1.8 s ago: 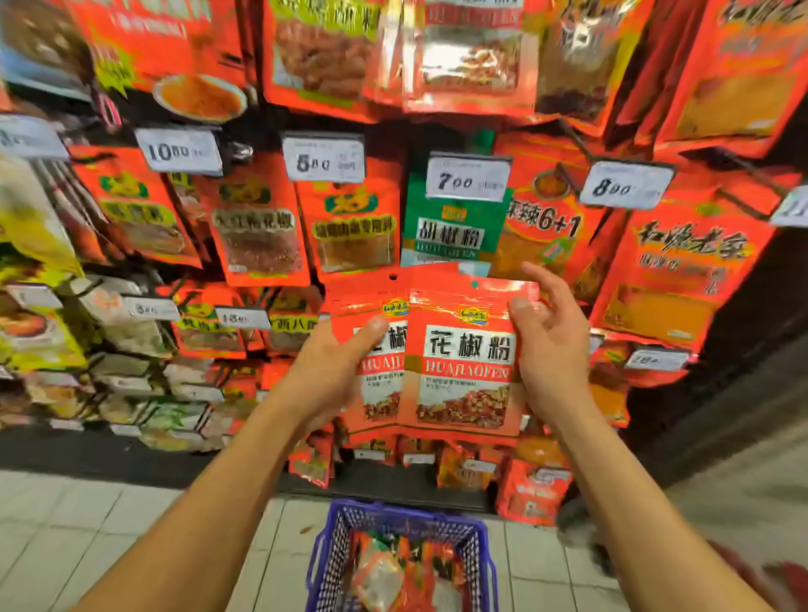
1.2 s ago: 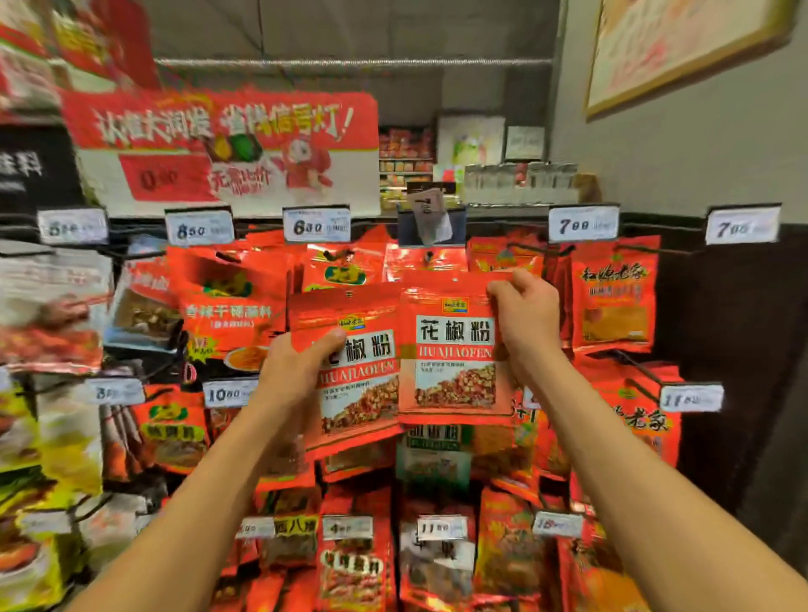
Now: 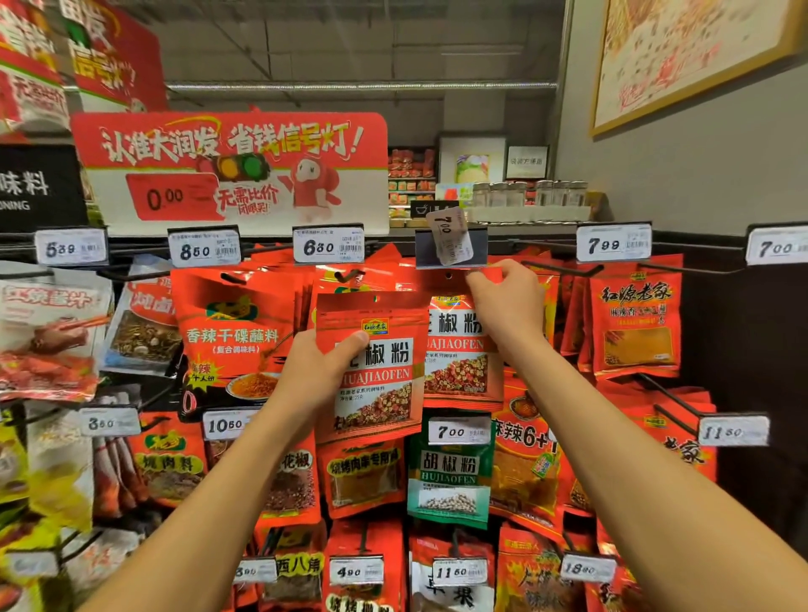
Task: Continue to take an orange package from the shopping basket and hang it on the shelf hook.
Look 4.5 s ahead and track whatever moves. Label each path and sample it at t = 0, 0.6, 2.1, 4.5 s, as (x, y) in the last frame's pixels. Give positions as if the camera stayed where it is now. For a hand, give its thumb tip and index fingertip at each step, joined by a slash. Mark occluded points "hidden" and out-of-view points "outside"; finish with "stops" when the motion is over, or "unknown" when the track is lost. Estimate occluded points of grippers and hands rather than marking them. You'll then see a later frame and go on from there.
orange Huajiaofen spice packet: (372, 367) (380, 365) (444, 338) hidden
left hand: (366, 331)/(372, 339) (372, 328)/(376, 335) (419, 283)/(418, 300) outside
right hand: (472, 273)/(477, 289) (455, 268)/(469, 289) (462, 286)/(464, 300) outside

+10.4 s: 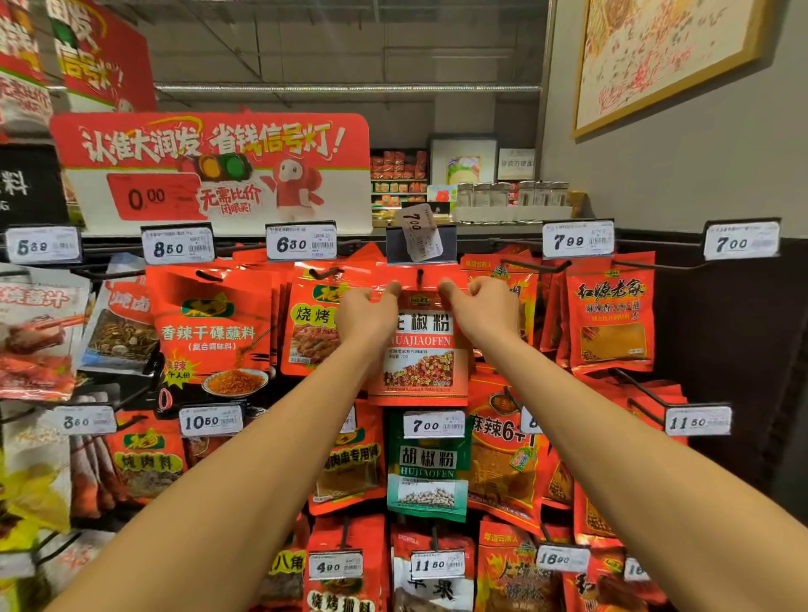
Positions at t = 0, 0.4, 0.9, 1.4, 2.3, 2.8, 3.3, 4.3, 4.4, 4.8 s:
left hand: (395, 278)/(386, 302) (401, 276)/(384, 294) (408, 343)/(367, 314) (389, 341)/(377, 327) outside outside outside outside outside outside
right hand: (443, 276)/(468, 303) (441, 275)/(463, 287) (429, 317)/(466, 295) (473, 323)/(468, 323) outside unknown

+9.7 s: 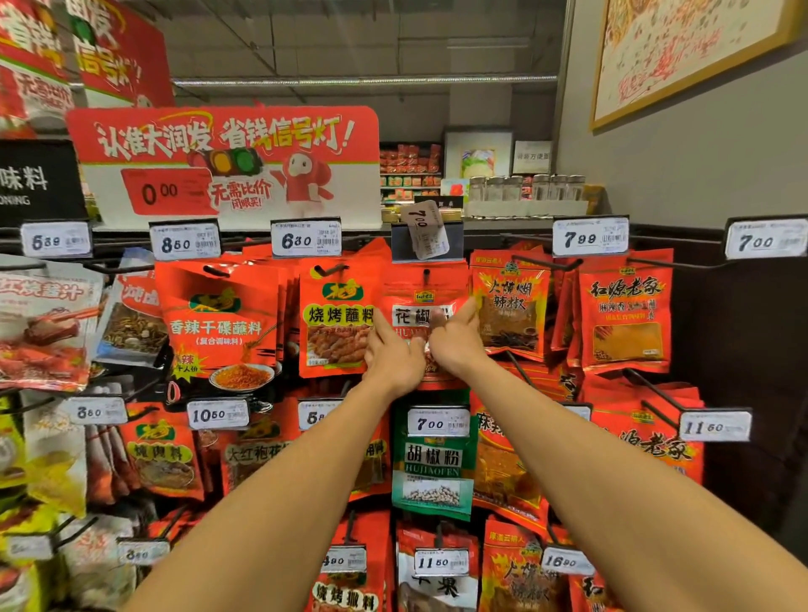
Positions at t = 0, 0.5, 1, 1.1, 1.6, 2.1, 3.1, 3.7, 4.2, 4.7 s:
left hand: (416, 337)/(369, 314) (378, 356)/(388, 366) outside outside outside outside outside outside outside outside
right hand: (437, 322)/(478, 297) (492, 355)/(479, 364) outside outside outside outside outside outside outside outside

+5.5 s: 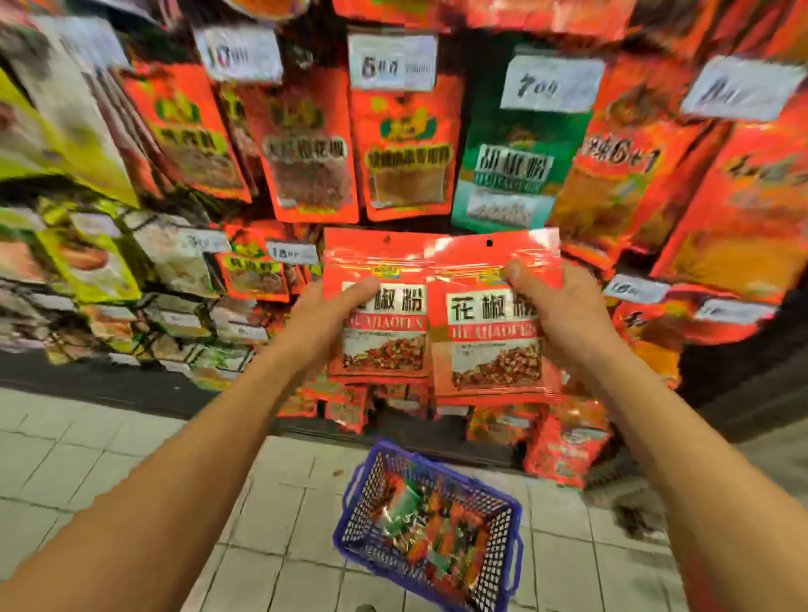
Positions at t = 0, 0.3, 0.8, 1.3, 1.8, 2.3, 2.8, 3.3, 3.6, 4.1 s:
orange Huajiaofen spice packet: (494, 319) (577, 121) outside outside outside hidden hidden hidden hidden hidden
orange Huajiaofen spice packet: (381, 307) (360, 153) (439, 17) outside outside outside outside outside outside outside
left hand: (379, 286)/(384, 285) (342, 110)/(346, 108) outside outside outside outside outside outside outside outside
right hand: (499, 269)/(495, 272) (607, 48)/(609, 70) outside outside outside outside outside outside outside outside

